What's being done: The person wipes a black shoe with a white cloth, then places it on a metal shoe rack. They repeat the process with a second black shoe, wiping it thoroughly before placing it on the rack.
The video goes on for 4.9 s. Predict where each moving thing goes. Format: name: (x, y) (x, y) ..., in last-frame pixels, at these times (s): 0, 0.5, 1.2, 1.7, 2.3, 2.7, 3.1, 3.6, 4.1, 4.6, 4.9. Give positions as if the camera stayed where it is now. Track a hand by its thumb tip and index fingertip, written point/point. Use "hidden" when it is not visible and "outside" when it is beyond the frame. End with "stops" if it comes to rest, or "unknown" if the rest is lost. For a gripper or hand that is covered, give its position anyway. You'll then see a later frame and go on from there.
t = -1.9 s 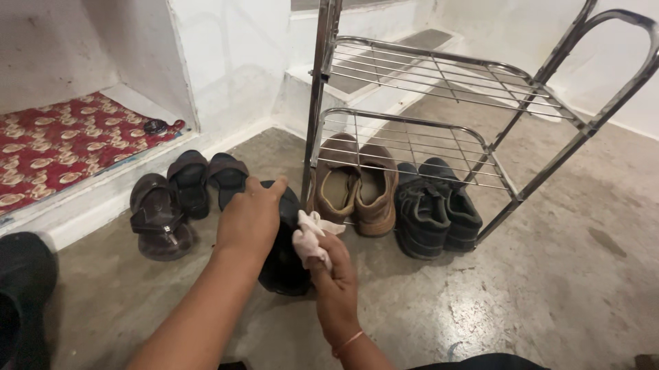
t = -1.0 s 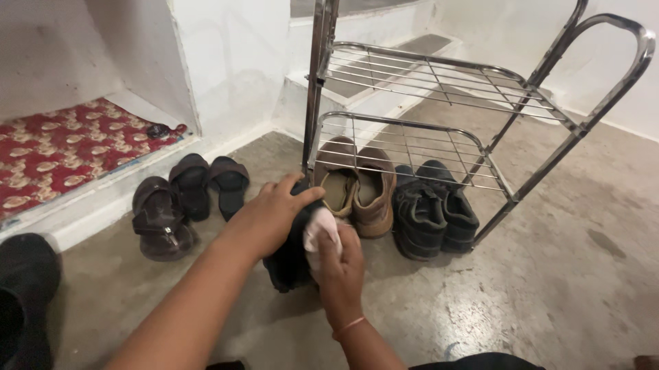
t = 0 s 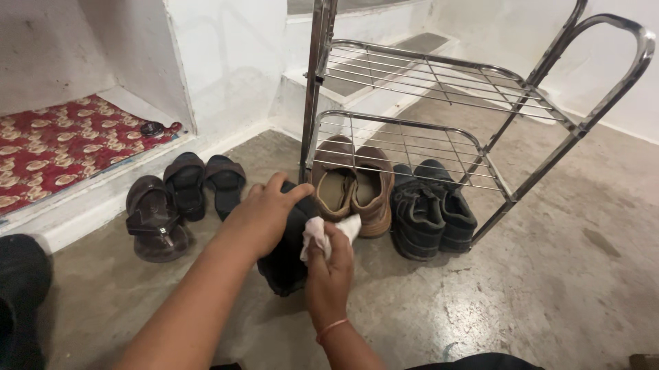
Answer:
black leather lace-up shoe: (290, 243) (281, 244) (279, 246) (290, 247) (300, 245) (326, 256) (327, 255) (335, 258) (326, 233) (314, 233) (298, 245)
white cloth: (324, 235) (323, 250) (318, 243) (342, 261) (330, 240) (350, 197) (329, 199) (328, 195) (345, 238) (329, 230) (328, 254)
left hand: (273, 217)/(308, 188) (259, 220)/(293, 188) (257, 219)/(283, 188) (259, 216)/(276, 189) (293, 212)/(317, 185) (350, 231)/(351, 190) (327, 218)/(334, 212) (317, 215)/(326, 208) (307, 217)/(313, 193) (307, 213)/(317, 180) (277, 209)/(275, 190)
right hand: (321, 248)/(326, 233) (316, 256)/(323, 245) (322, 252)/(323, 241) (330, 257)/(326, 250) (336, 248)/(346, 236) (346, 208)/(354, 198) (332, 206)/(339, 197) (330, 196)/(333, 189) (342, 245)/(358, 231) (330, 239)/(335, 227) (329, 249)/(333, 241)

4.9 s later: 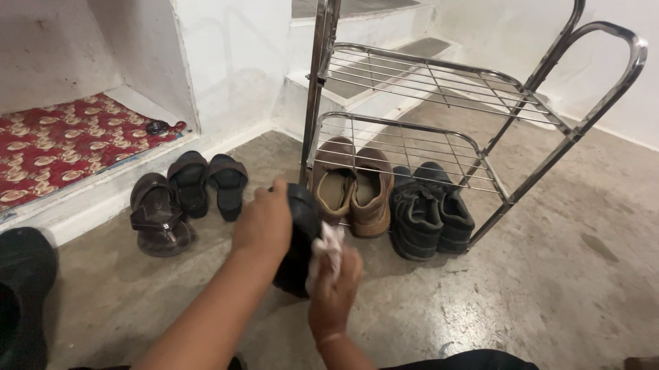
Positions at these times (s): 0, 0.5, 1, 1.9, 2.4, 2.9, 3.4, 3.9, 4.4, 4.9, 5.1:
black leather lace-up shoe: (298, 242) (303, 255) (273, 259) (265, 270) (268, 276) (267, 275) (265, 276) (268, 276) (264, 278) (268, 274) (269, 260)
white cloth: (327, 250) (343, 258) (322, 279) (299, 258) (307, 253) (298, 254) (303, 251) (318, 255) (300, 255) (316, 259) (308, 241)
left hand: (278, 206)/(276, 187) (271, 236)/(301, 190) (254, 214)/(233, 211) (286, 274)/(292, 273) (284, 301)/(279, 283) (282, 299)/(281, 278) (283, 294)/(276, 274) (284, 290)/(274, 271) (283, 294)/(278, 280) (288, 278)/(284, 275) (287, 245)/(289, 252)
right hand: (328, 245)/(332, 238) (349, 253)/(346, 251) (324, 276)/(331, 267) (295, 275)/(290, 257) (308, 263)/(303, 248) (297, 270)/(297, 252) (306, 269)/(305, 253) (315, 270)/(313, 258) (308, 264)/(313, 256) (306, 264)/(316, 250) (301, 249)/(314, 237)

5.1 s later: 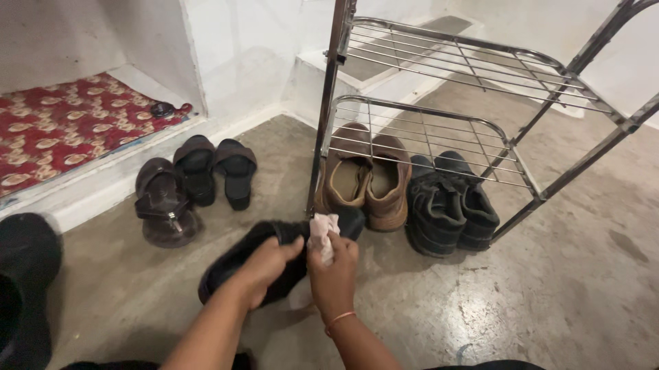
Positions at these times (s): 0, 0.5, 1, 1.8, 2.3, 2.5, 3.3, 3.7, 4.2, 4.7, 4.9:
black leather lace-up shoe: (280, 255) (329, 206) (361, 130) (359, 136) (306, 138) (288, 136) (287, 272) (315, 267) (283, 255) (279, 231) (315, 222)
white cloth: (322, 236) (388, 209) (367, 235) (371, 224) (392, 238) (382, 248) (335, 237) (356, 254) (325, 241) (369, 214) (409, 201)
left hand: (299, 240)/(301, 247) (353, 201)/(360, 206) (336, 134)/(349, 132) (324, 152)/(342, 145) (283, 168)/(308, 153) (278, 157)/(302, 161) (292, 259)/(292, 233) (311, 293)/(329, 289) (289, 239)/(289, 220) (282, 221)/(278, 216) (309, 219)/(300, 210)
right hand: (314, 244)/(328, 232) (385, 215)/(396, 203) (345, 256)/(377, 222) (349, 250)/(384, 211) (422, 219)/(400, 190) (416, 211)/(390, 187) (354, 213)/(343, 192) (364, 225)/(355, 197) (308, 243)/(311, 228) (306, 241)/(325, 204) (364, 216)/(398, 189)

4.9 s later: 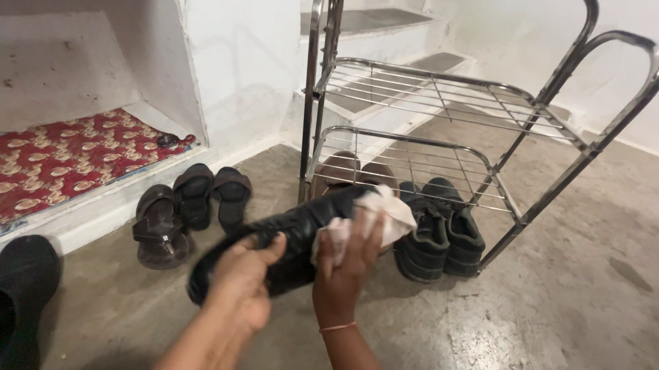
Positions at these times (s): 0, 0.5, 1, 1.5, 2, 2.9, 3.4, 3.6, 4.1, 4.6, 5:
black leather lace-up shoe: (288, 242) (390, 181) (440, 176) (462, 163) (499, 161) (485, 149) (502, 152) (502, 154) (508, 154) (481, 164) (481, 164)
white cloth: (371, 221) (429, 224) (476, 274) (505, 251) (608, 301) (504, 188) (509, 194) (522, 198) (516, 198) (378, 188) (220, 207)
left hand: (281, 238)/(276, 230) (377, 177)/(372, 175) (434, 191)/(437, 202) (451, 168)/(456, 183) (538, 146)/(517, 171) (494, 164)/(462, 150) (494, 180)/(476, 151) (508, 183)/(482, 154) (500, 176)/(475, 158) (375, 186)/(384, 169) (207, 211)/(217, 191)
right hand: (329, 235)/(360, 210) (423, 228)/(412, 217) (451, 244)/(454, 235) (481, 242)/(490, 233) (567, 255)/(583, 247) (485, 191)/(503, 180) (495, 193)/(527, 181) (504, 197)/(533, 185) (481, 196)/(540, 183) (377, 197)/(405, 158) (204, 215)/(212, 182)

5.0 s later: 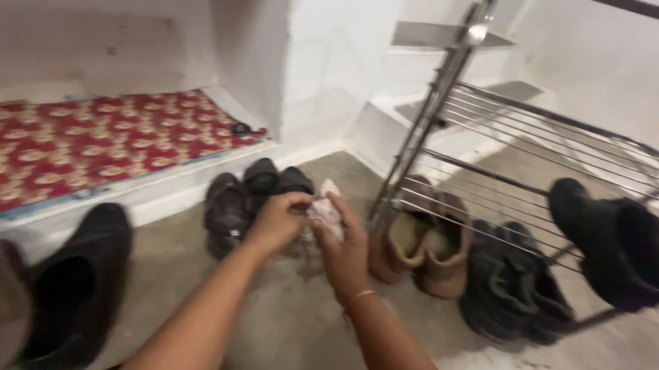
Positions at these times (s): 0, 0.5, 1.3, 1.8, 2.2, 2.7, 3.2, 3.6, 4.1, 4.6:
black leather lace-up shoe: (80, 288) (110, 238) (115, 235) (305, 242) (341, 279) (368, 279) (364, 301) (357, 286) (370, 287) (381, 300)
white cloth: (322, 218) (171, 221) (192, 210) (322, 240) (386, 311) (416, 285) (373, 277) (385, 283) (367, 292) (367, 307)
left hand: (305, 217)/(316, 201) (154, 227)/(154, 220) (143, 232)/(139, 235) (309, 220)/(310, 219) (361, 330)/(354, 317) (360, 298)/(358, 269) (324, 281)/(339, 266) (328, 275)/(335, 268) (318, 272)/(317, 262) (331, 293)/(329, 289)
right hand: (316, 223)/(328, 195) (159, 209)/(171, 181) (190, 185)/(217, 172) (317, 213)/(316, 208) (389, 281)/(381, 276) (431, 261)/(422, 254) (348, 311)/(349, 281) (371, 299)/(371, 272) (355, 318)/(353, 298) (343, 323)/(346, 302)

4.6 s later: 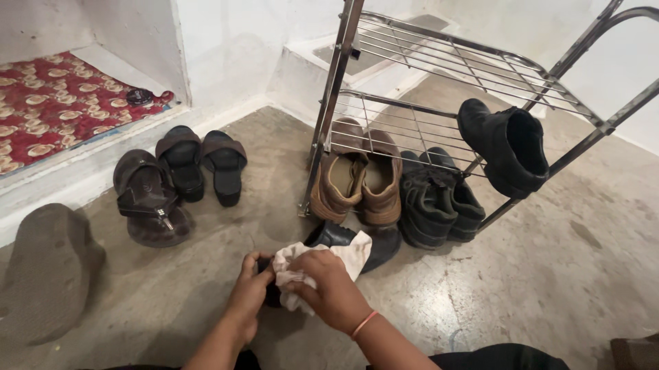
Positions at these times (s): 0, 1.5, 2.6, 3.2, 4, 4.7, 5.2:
black leather lace-up shoe: (327, 257) (314, 266) (319, 261) (316, 262) (308, 258) (305, 275) (297, 257)
white cloth: (314, 267) (326, 239) (294, 273) (290, 270) (338, 238) (328, 258) (335, 246)
left hand: (274, 261)/(272, 257) (248, 248)/(287, 257) (275, 265)/(264, 262) (273, 269)/(261, 261) (266, 258)/(252, 247) (309, 286)/(293, 272) (304, 281)/(299, 254)
right hand: (292, 293)/(290, 270) (326, 267)/(320, 247) (306, 302)/(288, 285) (311, 287)/(297, 281) (331, 253)/(334, 235) (326, 266)/(329, 252) (329, 259)/(328, 244)

